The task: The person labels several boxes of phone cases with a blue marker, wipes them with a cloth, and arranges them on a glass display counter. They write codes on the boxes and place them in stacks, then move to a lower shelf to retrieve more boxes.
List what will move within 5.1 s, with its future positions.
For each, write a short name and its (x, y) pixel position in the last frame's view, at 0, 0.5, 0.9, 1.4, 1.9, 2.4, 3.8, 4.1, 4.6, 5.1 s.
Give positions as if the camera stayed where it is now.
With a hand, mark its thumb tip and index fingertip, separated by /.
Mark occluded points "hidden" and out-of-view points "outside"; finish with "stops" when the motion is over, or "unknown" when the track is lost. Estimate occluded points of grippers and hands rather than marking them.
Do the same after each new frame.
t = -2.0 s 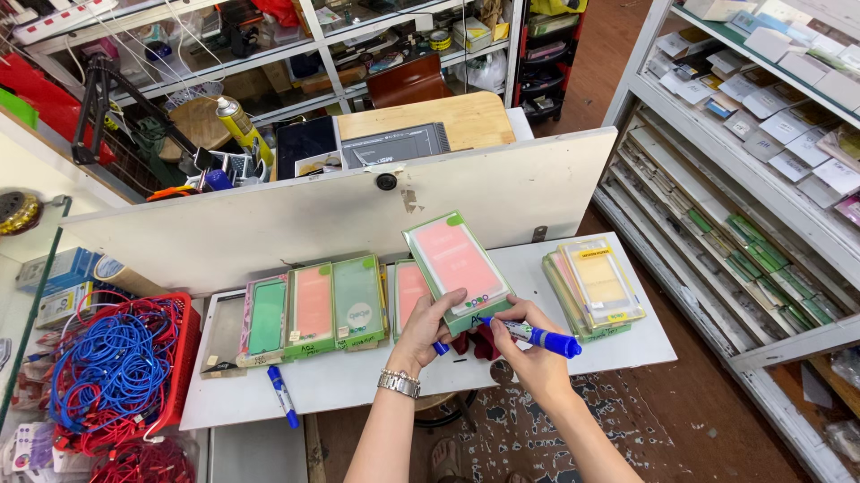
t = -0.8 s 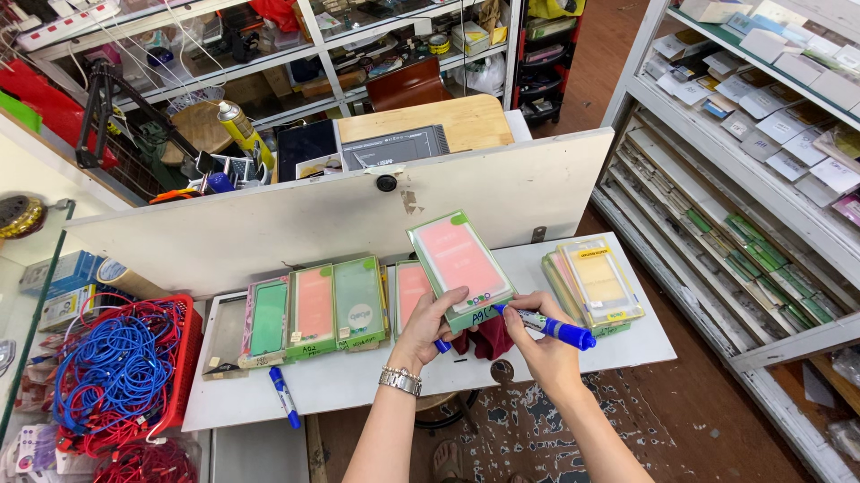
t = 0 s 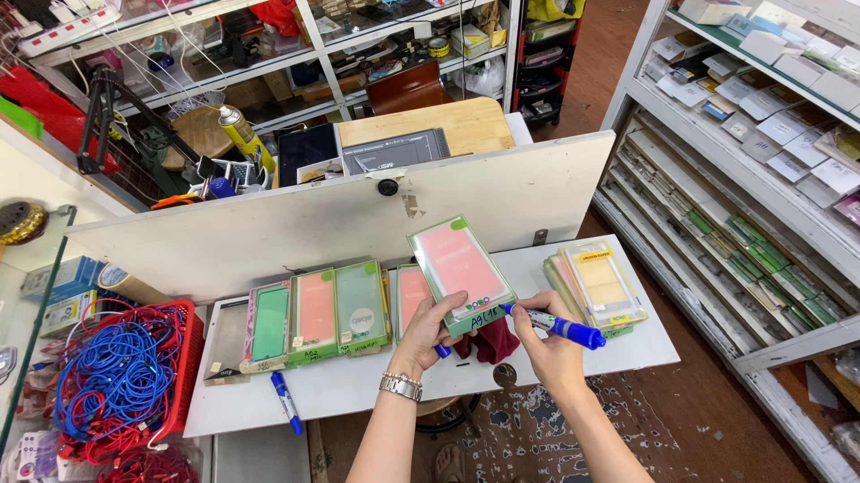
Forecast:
green box with pink phone case: (461, 272) (456, 274) (479, 288) (517, 286) (522, 275) (522, 275) (522, 275) (522, 275) hidden hidden
green box with pink phone case: (410, 298) (410, 298) (410, 298) (410, 298) (410, 298) (410, 298) (416, 287) (477, 262) (519, 265) (517, 255)
blue marker: (556, 325) (572, 301) (535, 291) (543, 291) (519, 298) (513, 354) (460, 320) (526, 285) (519, 273) (466, 311)
blue marker cap: (442, 350) (433, 351) (443, 357) (408, 352) (440, 316) (470, 356) hidden hidden hidden hidden
left hand: (461, 293)/(468, 298) (455, 295)/(462, 300) (468, 299)/(474, 320) (403, 305)/(424, 311) (422, 280)/(440, 275) (449, 316)/(465, 309) (403, 301)/(404, 302) (429, 298)/(429, 298) (401, 302)/(408, 301) (402, 305)/(411, 308)
right hand: (515, 310)/(518, 308) (545, 282)/(541, 270) (510, 296)/(514, 277) (541, 295)/(537, 272) (494, 293)/(489, 292) (492, 350)/(491, 351) (439, 309)/(449, 323) (508, 283)/(509, 288) (506, 279)/(513, 278) (445, 307)/(450, 312)

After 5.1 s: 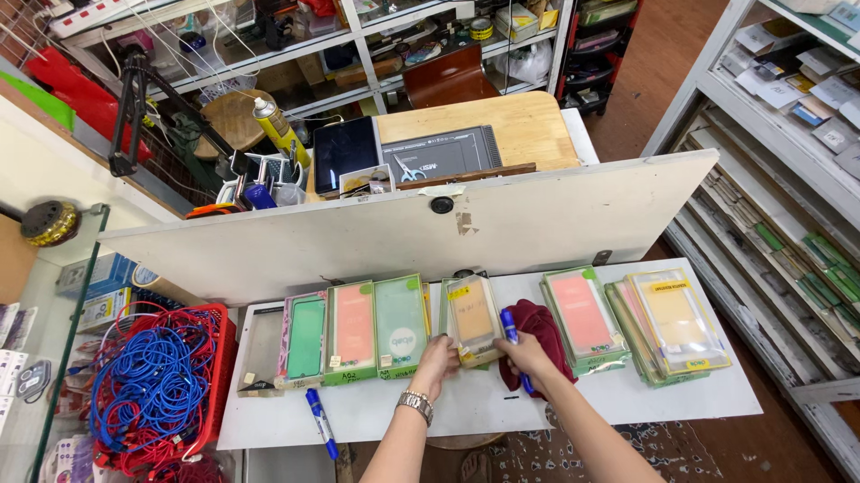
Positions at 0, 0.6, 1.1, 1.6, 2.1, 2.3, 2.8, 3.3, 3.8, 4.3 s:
blue marker: (516, 349) (605, 367) (617, 377) (591, 365) (609, 365) (657, 370) (637, 361) (605, 355) (639, 369) (677, 366)
yellow and clear phone case package: (473, 318) (522, 308) (551, 311) (543, 308) (504, 303) (465, 307) (480, 282) stops
bunch of peach phone cases in clear wrappers: hidden hidden hidden hidden (565, 338) (595, 329) (567, 337) (557, 319) (578, 324) (594, 327)
left hand: (446, 338)/(454, 338) (498, 315)/(499, 306) (527, 322)/(523, 306) (524, 326)/(521, 307) (482, 320)/(483, 308) (455, 325)/(452, 317) (504, 291)/(536, 308) (523, 329)/(538, 311) (528, 337)/(532, 312) (539, 349)/(533, 320)
right hand: (493, 344)/(498, 349) (591, 338)/(581, 346) (605, 350)/(600, 351) (581, 344)/(576, 348) (585, 347)/(585, 351) (631, 345)/(632, 351) (614, 345)/(600, 339) (592, 331)/(589, 324) (618, 346)/(618, 342) (651, 340)/(653, 334)

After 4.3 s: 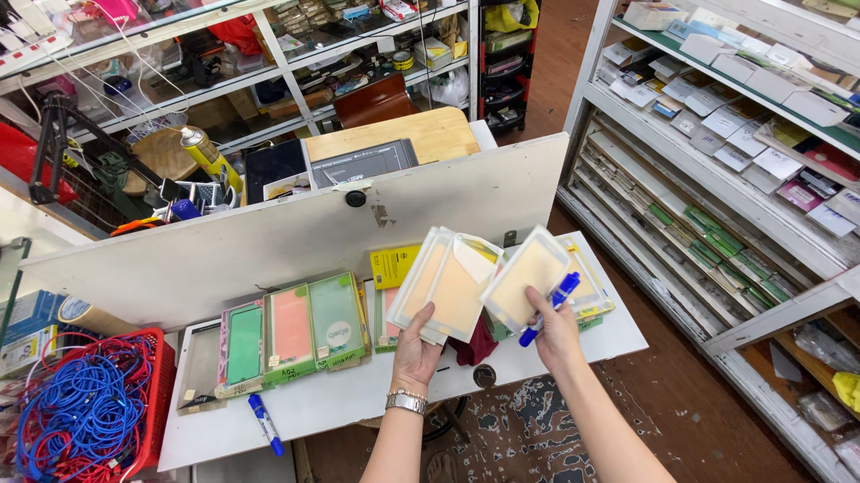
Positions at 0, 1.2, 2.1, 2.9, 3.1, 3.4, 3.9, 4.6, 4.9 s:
blue marker: (550, 309) (491, 334) (517, 295) (501, 304) (514, 314) (544, 323) (557, 293) (541, 299) (555, 302)
yellow and clear phone case package: (395, 266) (395, 266) (418, 276) (434, 287) (441, 302) (466, 302) (486, 331) (481, 353) (479, 346)
bunch of peach phone cases in clear wrappers: (480, 284) (462, 314) (500, 273) (470, 295) (483, 308) (511, 317) (525, 268) (506, 277) (525, 273)
left hand: (430, 306)/(431, 287) (428, 323)/(427, 305) (405, 277)/(399, 259) (418, 278)/(416, 272) (423, 266)/(430, 269) (443, 273)/(451, 276) (469, 294)/(473, 302) (459, 302)/(466, 312) (457, 296)/(463, 306)
right hand: (527, 290)/(531, 286) (470, 325)/(471, 319) (504, 279)/(507, 278) (478, 299)/(480, 287) (491, 313)/(492, 308) (518, 322)/(518, 318) (529, 282)/(530, 281) (512, 292)/(520, 299) (530, 285)/(533, 281)

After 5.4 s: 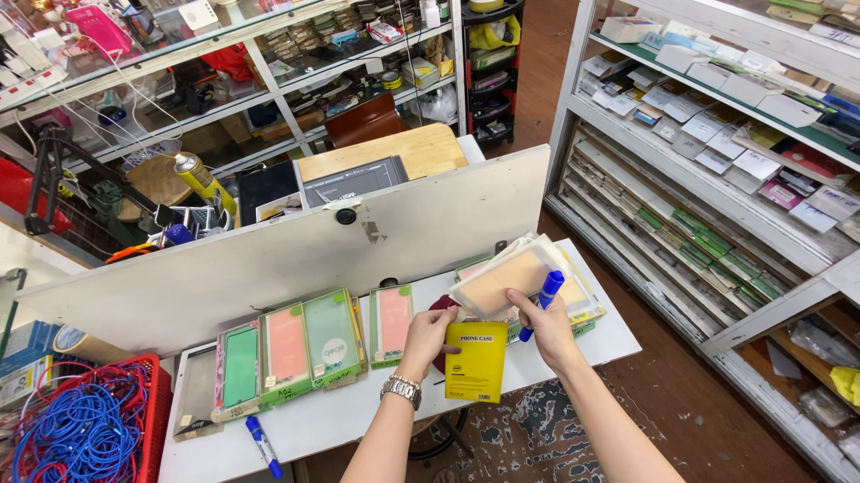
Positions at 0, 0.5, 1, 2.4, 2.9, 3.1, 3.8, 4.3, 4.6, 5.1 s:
blue marker: (542, 305) (518, 301) (485, 309) (469, 326) (454, 328) (441, 303) (437, 283) (444, 289) stops
yellow and clear phone case package: (476, 358) (473, 353) (463, 338) (431, 315) (408, 332) (387, 334) (342, 296) (376, 309) (394, 319) (395, 309)
bunch of peach phone cases in clear wrappers: (508, 279) (491, 300) (465, 305) hidden hidden hidden hidden hidden hidden hidden
maroon cloth: (443, 310) (443, 310) (443, 310) (443, 310) (443, 310) (443, 310) (443, 310) (429, 324) (431, 338) (426, 343)
left hand: (454, 307)/(461, 319) (446, 311)/(457, 324) (431, 315)/(440, 307) (392, 295)/(438, 297) (374, 312)/(418, 315) (347, 312)/(390, 311) (309, 279)/(349, 278) (356, 296)/(375, 291) (372, 303)/(387, 299) (408, 309)/(428, 306)
right hand: (511, 294)/(517, 298) (498, 317)/(501, 300) (466, 316)/(476, 293) (457, 335)/(446, 313) (433, 342)/(431, 326) (419, 308)/(423, 307) (426, 274)/(435, 276) (458, 309)/(454, 305) (442, 373)/(439, 341) (437, 359)/(458, 342)

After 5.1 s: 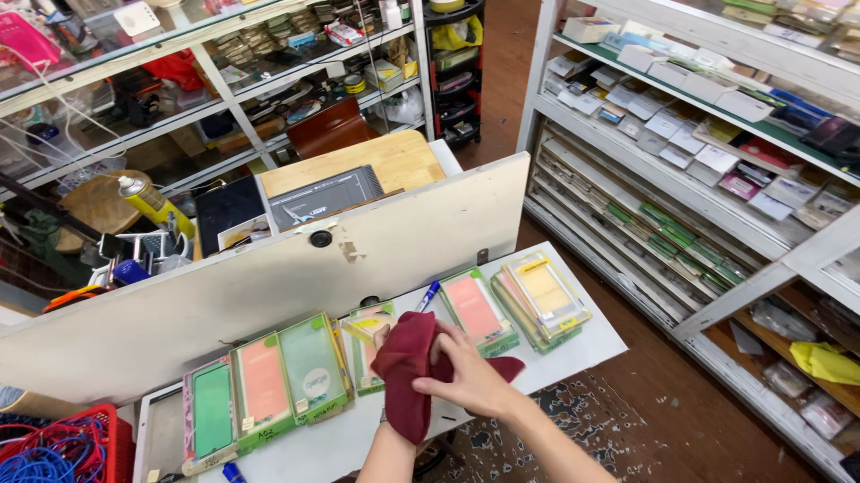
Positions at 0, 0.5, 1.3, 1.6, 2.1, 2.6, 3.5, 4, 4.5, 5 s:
green box with pink phone case: (365, 353) (365, 353) (365, 353) (365, 353) (365, 353) (365, 353) (365, 353) (347, 331) (343, 325) (281, 348)
yellow and clear phone case package: (374, 329) (409, 344) (415, 345) (395, 337) (424, 319) (474, 291) (449, 300) stops
maroon cloth: (414, 369) (473, 337) (438, 344) (460, 348) (425, 377) stops
left hand: (387, 327)/(407, 321) (394, 329)/(407, 322) (404, 329)/(421, 318) (371, 333)/(382, 320) (380, 314)/(402, 312) (429, 309)/(437, 311) (387, 307)/(367, 311) (344, 348)/(326, 348) (320, 341)/(318, 335) (254, 361)/(256, 355)
right hand: (425, 381)/(445, 360) (487, 344)/(506, 340) (442, 353)/(451, 329) (453, 341)/(466, 328) (444, 311)/(438, 312) (490, 286)/(496, 273) (411, 302)/(414, 295) (365, 324)/(370, 339) (357, 327)/(367, 321) (312, 336)/(322, 325)

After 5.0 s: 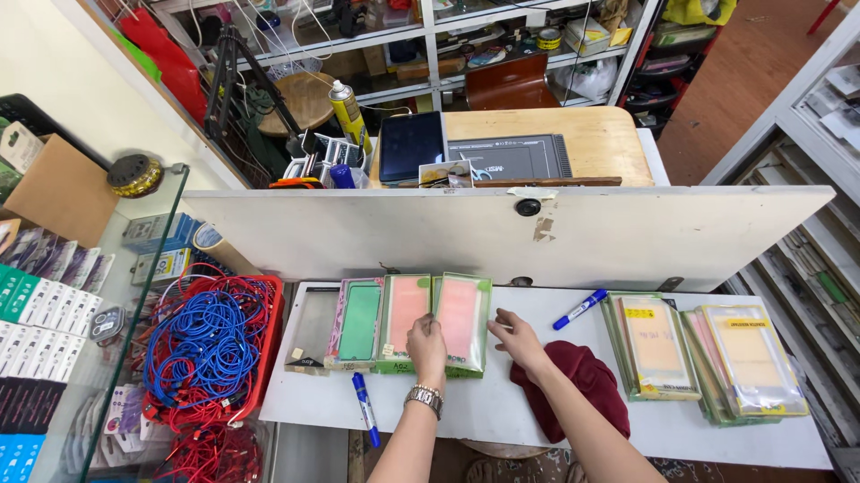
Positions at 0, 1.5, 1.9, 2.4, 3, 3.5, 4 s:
green box with pink phone case: (460, 321) (478, 327) stops
yellow and clear phone case package: (653, 345) (619, 329) (569, 331) (518, 322) (501, 327) (472, 334) (472, 334)
maroon cloth: (575, 389) (575, 389) (575, 389) (582, 393) (646, 368) (637, 338) (637, 338)
left hand: (435, 324)/(434, 317) (621, 340)/(616, 333) (565, 342)/(557, 327) (559, 343)/(538, 309) (597, 362)/(587, 349) (715, 366)/(708, 372) (736, 374)/(720, 364)
right hand: (493, 322)/(497, 311) (652, 348)/(660, 346) (607, 350)/(620, 331) (579, 360)/(583, 331) (681, 349)/(692, 343) (769, 354)/(780, 363) (775, 380)/(775, 387)

